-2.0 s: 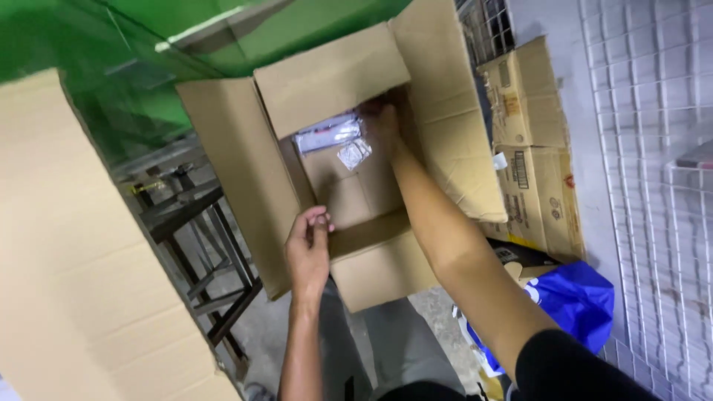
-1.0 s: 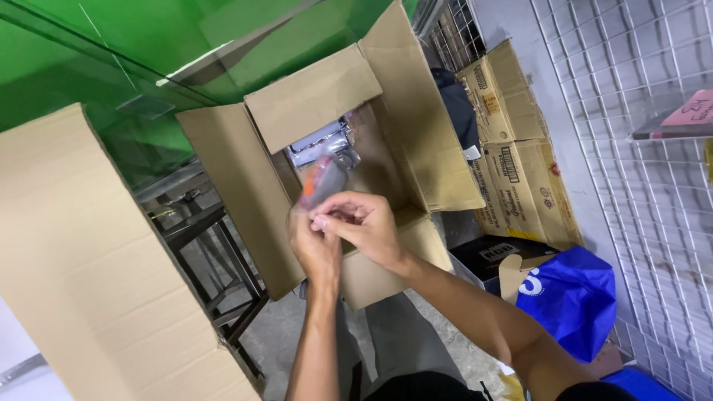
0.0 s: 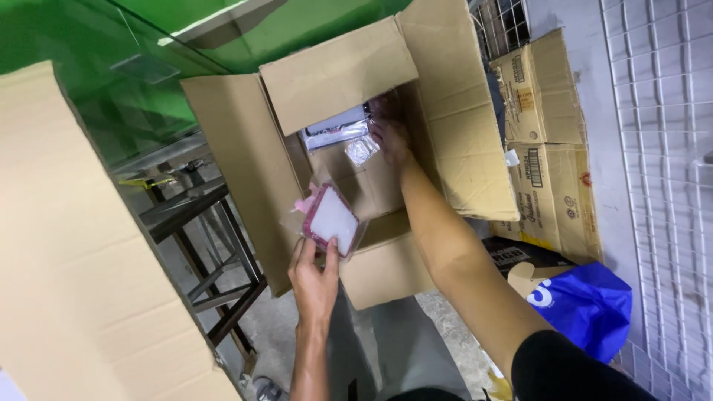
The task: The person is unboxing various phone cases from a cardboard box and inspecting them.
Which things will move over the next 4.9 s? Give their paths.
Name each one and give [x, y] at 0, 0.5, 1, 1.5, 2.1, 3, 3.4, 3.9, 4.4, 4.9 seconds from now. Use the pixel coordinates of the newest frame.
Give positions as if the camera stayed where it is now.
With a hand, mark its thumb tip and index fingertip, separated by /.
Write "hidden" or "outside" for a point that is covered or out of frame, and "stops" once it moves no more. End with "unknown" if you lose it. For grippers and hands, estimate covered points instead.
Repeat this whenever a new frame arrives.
pink-rimmed phone case in clear bag: [332, 221] [331, 239] [334, 285] [140, 395] outside outside outside outside outside outside
black phone case: hidden [377, 185] [394, 329] outside outside outside outside outside outside outside
clear plastic sleeve with pink tag: hidden [378, 177] [397, 322] outside outside outside outside outside outside outside
white insert sheet: hidden [377, 186] [391, 331] outside outside outside outside outside outside outside
left hand: [332, 242]/[323, 243] [325, 293]/[316, 287] outside/[291, 397] outside outside outside outside outside outside outside
right hand: [376, 121]/[371, 118] [392, 188]/[409, 176] [442, 337]/[448, 316] unknown

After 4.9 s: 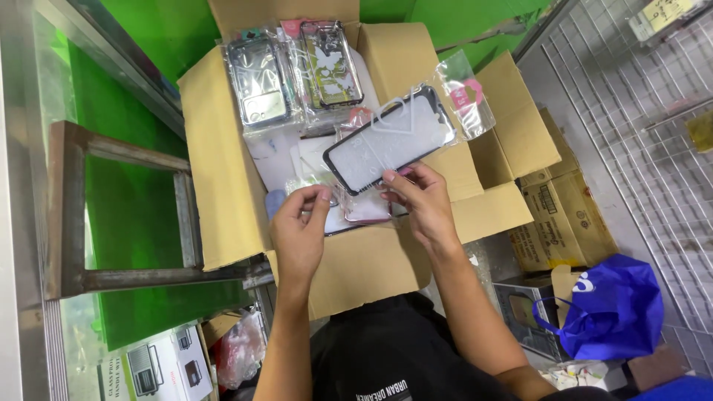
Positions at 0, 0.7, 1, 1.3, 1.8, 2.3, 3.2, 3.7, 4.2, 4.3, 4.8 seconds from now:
black phone case: [389, 140] [387, 146] [387, 149] [395, 147] [410, 146] [422, 144] [413, 118] [406, 110] [377, 115] [377, 116] [325, 142]
clear plastic sleeve with pink tag: [401, 134] [397, 141] [396, 144] [411, 143] [427, 141] [439, 138] [429, 110] [419, 104] [421, 92] [425, 89] [447, 69]
white insert sheet: [388, 141] [385, 147] [386, 150] [394, 148] [409, 147] [421, 145] [412, 119] [405, 111] [377, 116] [377, 117] [323, 142]
left hand: [325, 194]/[325, 190] [313, 192]/[317, 187] [303, 190]/[304, 185] [323, 196]/[320, 185] [352, 194]/[349, 192] [360, 188]/[356, 177] [351, 152]/[352, 144] [368, 150]/[359, 144] [352, 157]/[336, 148] [355, 161]/[337, 151] [282, 171]/[275, 163]
right hand: [390, 174]/[392, 175] [399, 175]/[398, 176] [396, 178]/[392, 175] [394, 180]/[395, 179] [405, 179]/[408, 179] [420, 177]/[423, 177] [415, 152]/[412, 147] [410, 144]/[410, 140] [418, 125]/[418, 120] [421, 125]/[422, 118] [442, 114]/[453, 98]

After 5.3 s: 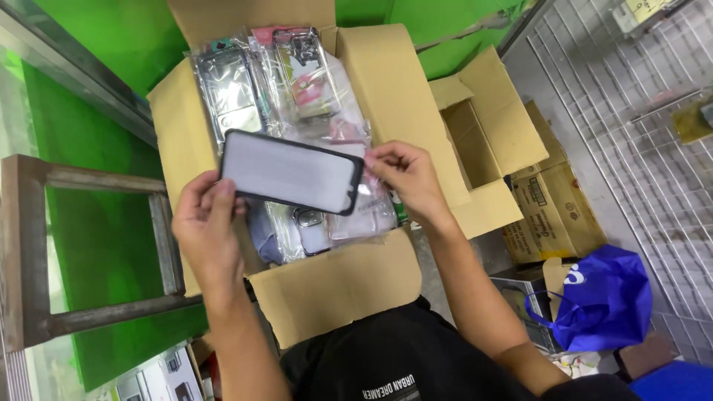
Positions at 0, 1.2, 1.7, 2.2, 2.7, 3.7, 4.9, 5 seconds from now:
black phone case: [291, 173] [324, 151] [338, 141] [320, 145] [351, 122] [346, 130] [287, 151] [279, 159]
clear plastic sleeve with pink tag: [345, 128] [356, 140] [361, 130] [348, 134] [386, 119] [373, 124] [382, 112] [390, 114]
white insert sheet: [289, 173] [325, 147] [325, 130] [258, 149] [244, 161] [291, 158] hidden hidden
left hand: [227, 184]/[219, 174] [326, 188]/[320, 170] [333, 177]/[329, 164] [237, 181]/[232, 172] [214, 184]/[189, 159] [282, 166]/[273, 152] [265, 176]/[266, 177] [259, 179]/[257, 181]
right hand: [375, 160]/[373, 155] [364, 182]/[364, 170] [363, 175]/[363, 159] [359, 173]/[357, 163] [390, 155]/[389, 144] [384, 157]/[384, 148] [394, 155]/[393, 145] [406, 151]/[404, 142]

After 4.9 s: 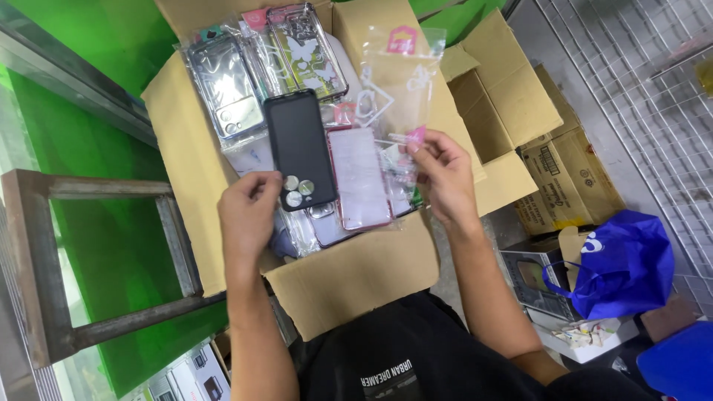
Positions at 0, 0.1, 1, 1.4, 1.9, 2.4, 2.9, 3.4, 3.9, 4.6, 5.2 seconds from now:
black phone case: [300, 150] [291, 159] [303, 173] stops
clear plastic sleeve with pink tag: [398, 102] [407, 103] [359, 130] [349, 117] [357, 143] [358, 147] [367, 146] [352, 143] [351, 153] [349, 156] [304, 157]
left hand: [277, 177]/[278, 178] [271, 182]/[269, 183] [343, 203]/[342, 201] [337, 203]/[335, 192] [314, 198]/[315, 179] [335, 215]/[329, 199] [338, 207]/[331, 191] [331, 200]/[327, 196] [343, 209]/[310, 167] [342, 208]/[327, 182] [304, 204]/[302, 200]
right hand: [413, 147]/[410, 137] [425, 143]/[422, 133] [396, 156]/[388, 146] [387, 186]/[386, 173] [389, 190]/[389, 172] [390, 188]/[387, 172] [389, 195]/[381, 173] [397, 188]/[384, 172] [379, 202]/[378, 186] [368, 198]/[367, 188] [396, 188]/[393, 180]

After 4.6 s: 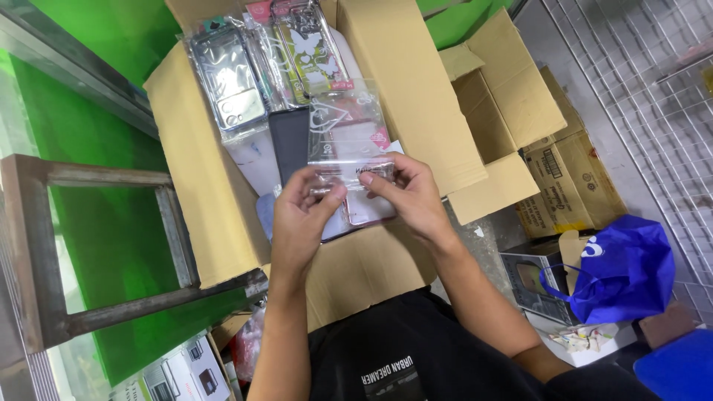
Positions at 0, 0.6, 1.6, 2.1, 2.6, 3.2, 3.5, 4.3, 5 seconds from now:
black phone case: [295, 155] [295, 155] [295, 155] [306, 155] [292, 139] [332, 130] [337, 130] [333, 128] [293, 143]
clear plastic sleeve with pink tag: [346, 138] [301, 138] [341, 133] [367, 112] [369, 113] [352, 119] [355, 116] [344, 111] [286, 114]
left hand: [339, 189]/[324, 164] [301, 185]/[300, 182] [310, 185]/[308, 181] [320, 214]/[316, 195] [289, 194]/[283, 188] [348, 186]/[343, 180] [348, 187]/[347, 177] [296, 171]/[282, 145] [279, 171]/[254, 135]
right hand: [365, 180]/[364, 171] [393, 171]/[390, 163] [374, 177]/[372, 167] [390, 160]/[395, 134] [395, 160]/[398, 138] [374, 174]/[370, 161] [378, 173]/[364, 165] [376, 175]/[362, 170] [349, 187]/[340, 154]

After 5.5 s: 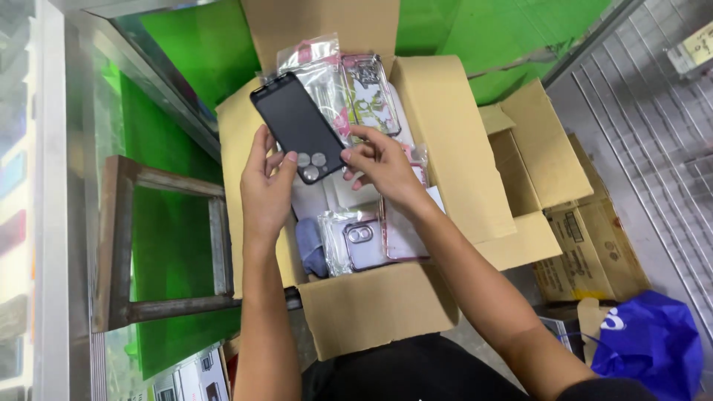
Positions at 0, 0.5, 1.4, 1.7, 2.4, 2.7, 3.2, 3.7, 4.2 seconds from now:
pink-rimmed phone case in clear bag: [405, 217] [405, 217] [405, 217] [405, 217] [405, 217] [405, 217] [405, 217] [405, 217] [410, 196]
black phone case: [299, 127] [294, 104] [292, 105] [293, 108] [293, 107] [297, 108] stops
clear plastic sleeve with pink tag: [314, 106] [297, 99] [293, 97] [294, 101] [293, 100] [297, 100] [297, 101] [302, 99] [302, 99]
left hand: [294, 155]/[264, 123] [279, 123]/[264, 97] [290, 134]/[277, 113] [288, 135]/[266, 110] [293, 158]/[288, 147] [296, 156]/[294, 145] [291, 160]/[287, 139] [339, 199]/[339, 188] [382, 204]/[377, 193]
right hand: [346, 157]/[344, 133] [314, 130]/[318, 120] [315, 132]/[317, 109] [311, 133]/[318, 108] [324, 154]/[318, 131] [319, 154]/[320, 133] [323, 151]/[322, 136] [396, 189]/[403, 174] [425, 204]/[436, 183]

